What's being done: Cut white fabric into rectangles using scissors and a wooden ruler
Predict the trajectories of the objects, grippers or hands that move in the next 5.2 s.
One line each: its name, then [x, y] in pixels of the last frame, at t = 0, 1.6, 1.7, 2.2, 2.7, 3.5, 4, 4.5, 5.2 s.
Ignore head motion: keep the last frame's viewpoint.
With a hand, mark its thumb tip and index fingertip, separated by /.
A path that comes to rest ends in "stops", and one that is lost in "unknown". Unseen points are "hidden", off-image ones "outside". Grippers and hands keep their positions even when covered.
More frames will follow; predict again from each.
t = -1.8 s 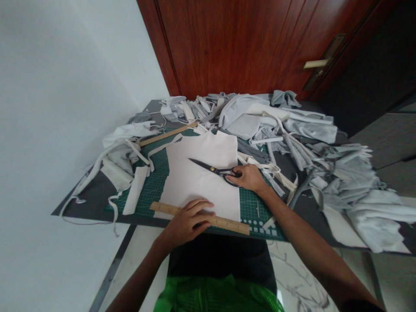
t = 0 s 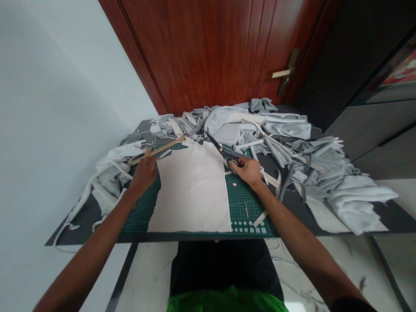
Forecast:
black tailor scissors: [222, 150] [238, 151] [235, 155] [219, 163] [219, 163] [219, 163] [234, 160] [232, 168] [128, 149]
wide wooden ruler: [144, 161] [132, 177] stops
large white fabric sheet: [192, 191] [177, 194] [176, 197] [180, 199] [174, 197] [179, 196] [183, 199] [184, 199] [187, 197]
small white fabric rectangle: hidden [211, 175] [211, 175] [211, 175] [208, 174] [245, 138] stops
left hand: [163, 171]/[170, 167] [146, 154]/[140, 149] [149, 161]/[143, 155] [179, 158]/[177, 152] [163, 151]/[167, 147] [169, 151]/[173, 147] [183, 153]/[180, 149] [183, 150]/[184, 151] [185, 142]/[189, 144]
right hand: [229, 161]/[237, 169] [246, 157]/[254, 161] [248, 159]/[255, 161] [235, 169]/[233, 169] [212, 165]/[215, 162] [255, 159]/[254, 160] [253, 164]/[258, 164] [268, 174]/[272, 174] [215, 170]/[223, 173]

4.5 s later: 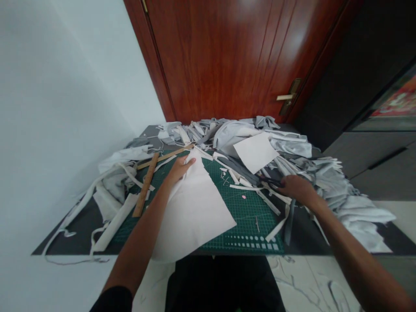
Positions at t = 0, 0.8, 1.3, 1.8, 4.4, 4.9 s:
black tailor scissors: [269, 180] [218, 158] [207, 153] [219, 155] stops
large white fabric sheet: [193, 208] [199, 206] [200, 202] [203, 201] [202, 195] [202, 195]
left hand: [197, 158]/[195, 159] [202, 151]/[203, 153] [210, 145]/[209, 151] [214, 147]/[212, 153] [216, 142]/[211, 150] [217, 143]/[212, 151]
right hand: [277, 188]/[281, 189] [230, 181]/[236, 184] [224, 178]/[221, 183] stops

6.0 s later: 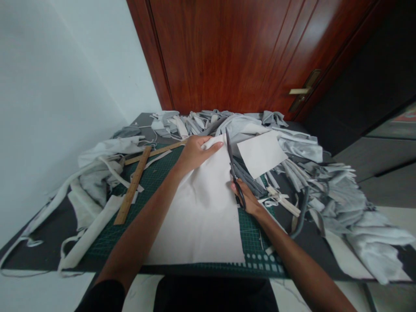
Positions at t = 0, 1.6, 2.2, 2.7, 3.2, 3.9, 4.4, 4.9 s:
large white fabric sheet: [200, 206] [201, 200] [200, 200] [200, 199] [200, 198] stops
left hand: [223, 143]/[217, 151] [221, 138]/[212, 142] [218, 137]/[207, 143] [216, 136]/[205, 144] [215, 136]/[205, 143] stops

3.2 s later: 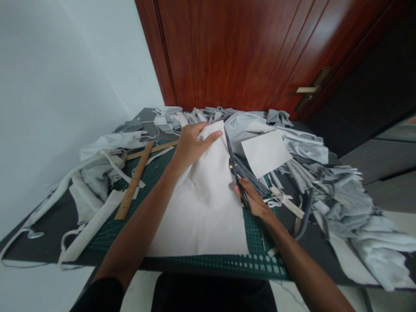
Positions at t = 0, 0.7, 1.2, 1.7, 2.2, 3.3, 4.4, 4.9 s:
left hand: [221, 133]/[210, 140] [221, 131]/[211, 138] [220, 131]/[210, 138] [219, 131]/[211, 137] [224, 133]/[213, 140] [233, 136]/[217, 143] [229, 136]/[217, 144] [230, 137]/[218, 143]
right hand: [232, 185]/[234, 194] [232, 186]/[238, 195] [231, 185]/[241, 195] [233, 185]/[243, 196] [236, 186]/[245, 195] [237, 186]/[243, 195] [236, 186]/[246, 198] [235, 185]/[246, 197]

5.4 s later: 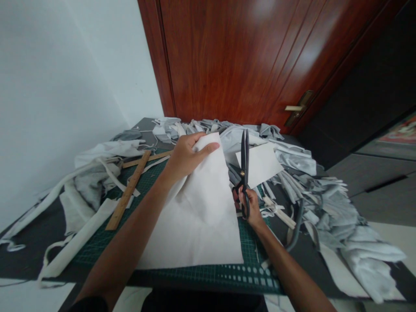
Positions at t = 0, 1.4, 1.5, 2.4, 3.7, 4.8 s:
black tailor scissors: [244, 174] [261, 183] [261, 183] hidden [252, 233] [268, 240]
large white fabric sheet: [198, 206] [199, 215] [199, 215] [199, 213] hidden [197, 225]
left hand: [219, 144]/[209, 149] [222, 168]/[211, 169] [223, 167]/[213, 168] [218, 156]/[208, 160] unknown
right hand: [238, 193]/[239, 205] [227, 192]/[233, 192] [226, 193]/[232, 192] unknown

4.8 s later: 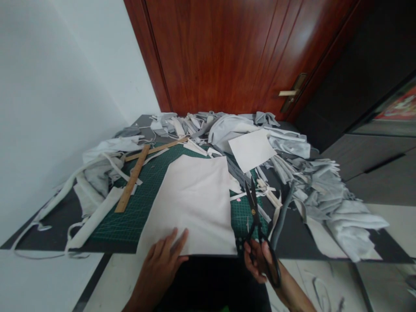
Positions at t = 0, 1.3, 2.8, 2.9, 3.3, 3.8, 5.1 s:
black tailor scissors: [255, 214] [242, 242] [237, 249] [239, 246] [244, 238] [241, 231] [238, 229]
large white fabric sheet: [192, 206] [184, 214] [187, 222] [187, 223] [188, 224] [187, 226] [187, 237]
left hand: [182, 253]/[186, 233] [199, 261]/[219, 232] [204, 276]/[226, 245] [204, 276]/[226, 245] [204, 278]/[227, 246] [200, 285]/[224, 247] [198, 300]/[224, 260]
right hand: [263, 240]/[246, 255] [243, 270]/[239, 298] [230, 260]/[227, 274] unknown

